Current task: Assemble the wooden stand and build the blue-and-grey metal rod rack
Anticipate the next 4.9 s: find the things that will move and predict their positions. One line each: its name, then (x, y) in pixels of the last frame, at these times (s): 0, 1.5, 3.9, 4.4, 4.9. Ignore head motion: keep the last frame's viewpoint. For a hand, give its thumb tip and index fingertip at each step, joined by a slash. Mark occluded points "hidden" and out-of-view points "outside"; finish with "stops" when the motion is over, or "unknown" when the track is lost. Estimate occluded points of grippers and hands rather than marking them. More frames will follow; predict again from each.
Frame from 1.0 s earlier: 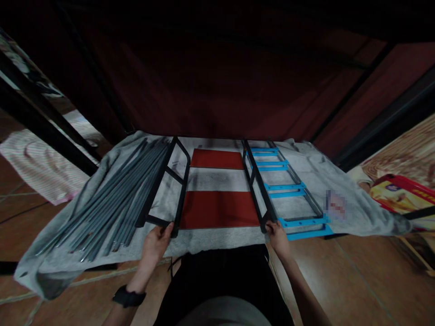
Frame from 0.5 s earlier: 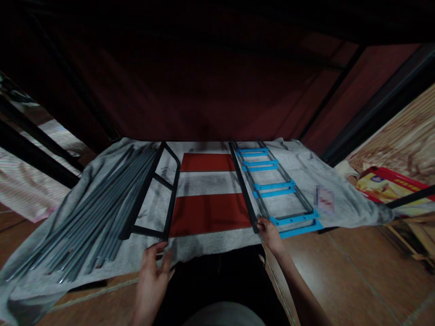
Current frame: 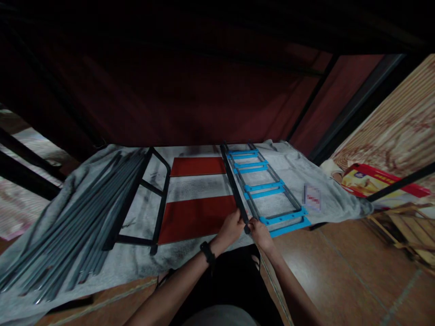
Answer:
black metal side frame: (141, 199) (141, 199) (154, 199) (163, 197) (150, 199)
left hand: (248, 218)/(249, 215) (247, 215)/(250, 216) (144, 259)/(153, 244) (158, 245)/(152, 246) (152, 245)/(151, 247)

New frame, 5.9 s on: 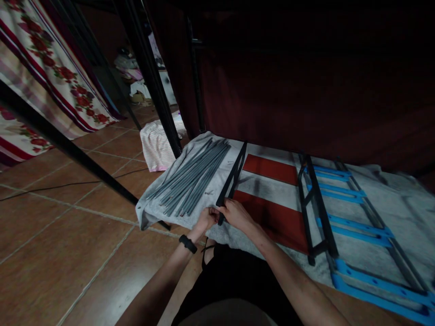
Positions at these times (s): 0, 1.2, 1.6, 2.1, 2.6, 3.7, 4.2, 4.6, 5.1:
right hand: (219, 208)/(217, 209) (223, 208)/(220, 209) (223, 208)/(221, 209) (224, 208)/(221, 210) (224, 210)/(221, 211) (226, 211)/(223, 212) stops

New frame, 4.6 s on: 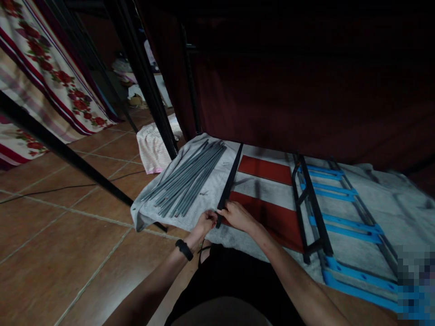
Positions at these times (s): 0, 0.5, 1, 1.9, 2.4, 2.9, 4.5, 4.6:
large red-brown wooden board: (266, 221) (266, 221) (260, 217) (264, 221) (264, 220) (262, 222) (265, 233) (265, 233)
right hand: (220, 211)/(218, 214) (219, 212)/(217, 214) (253, 201)/(250, 194) (272, 210)/(265, 205) (271, 215)/(264, 202) (305, 232)/(289, 213) (310, 245)/(305, 235) (310, 245)/(305, 235)

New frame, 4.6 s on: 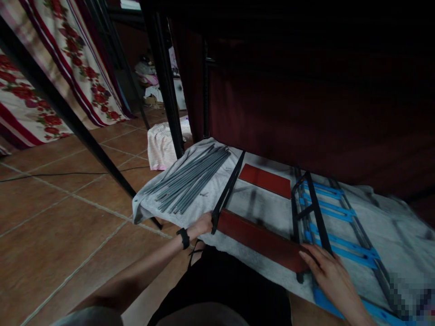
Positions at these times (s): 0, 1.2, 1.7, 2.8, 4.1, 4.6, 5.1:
large red-brown wooden board: (260, 241) (268, 243) (268, 244) (266, 244) (268, 244) (267, 239) (267, 238)
left hand: (215, 224)/(213, 225) (209, 228)/(215, 230) (213, 227)/(214, 227) (215, 224)/(214, 228) (212, 222)/(220, 195) (235, 224)/(239, 214) (290, 252)/(310, 239)
right hand: (303, 258)/(299, 248) (235, 224)/(228, 201) (229, 220)/(218, 207) (229, 220)/(218, 207) (229, 224)/(222, 202) (329, 269)/(345, 250) (325, 282)/(329, 260)

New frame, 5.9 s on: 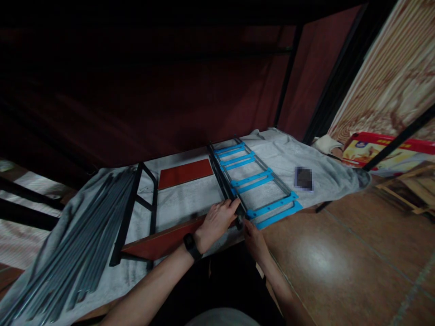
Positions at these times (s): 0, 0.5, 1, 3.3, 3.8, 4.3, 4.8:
black metal side frame: (226, 181) (224, 180) (224, 181) (223, 178) (223, 183) (218, 183) (208, 185)
left hand: (234, 214)/(239, 206) (232, 212)/(238, 204) (231, 213)/(237, 204) (231, 214)/(238, 203) (204, 225)/(212, 209) (204, 228)/(212, 220) (184, 242)/(190, 225)
right hand: (246, 227)/(240, 219) (241, 219)/(237, 223) (241, 219)/(236, 220) (240, 220)/(236, 224) (246, 216)/(239, 206) (238, 220)/(238, 198) (227, 223)/(224, 213)

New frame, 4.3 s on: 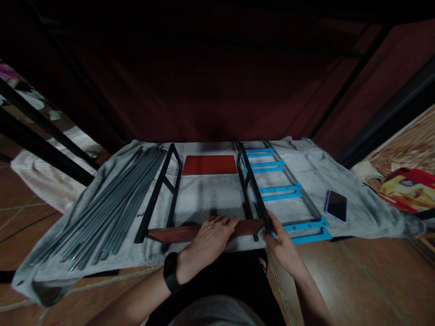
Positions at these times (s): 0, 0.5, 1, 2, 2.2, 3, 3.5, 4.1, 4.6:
large red-brown wooden board: (206, 231) (208, 237) (217, 234) (210, 235) (208, 237) (205, 240) (204, 240) (205, 240) (197, 246)
small metal screw: (141, 215) (141, 215) (141, 215) (141, 215) (141, 215) (141, 215) (135, 216) (132, 238) (137, 239)
left hand: (230, 230)/(238, 224) (211, 240)/(218, 224) (145, 235)/(159, 227) (150, 241)/(158, 227) (149, 240)/(156, 227) (151, 245)/(158, 230) (138, 221)/(142, 218) (129, 240)/(133, 241) (127, 244)/(137, 242)
right hand: (265, 232)/(267, 208) (253, 231)/(249, 219) (258, 235)/(248, 228) (196, 235)/(188, 228) (190, 238)/(183, 232) (171, 238)/(145, 232) (171, 237)/(145, 231) (172, 237)/(145, 231) (165, 239)/(143, 231)

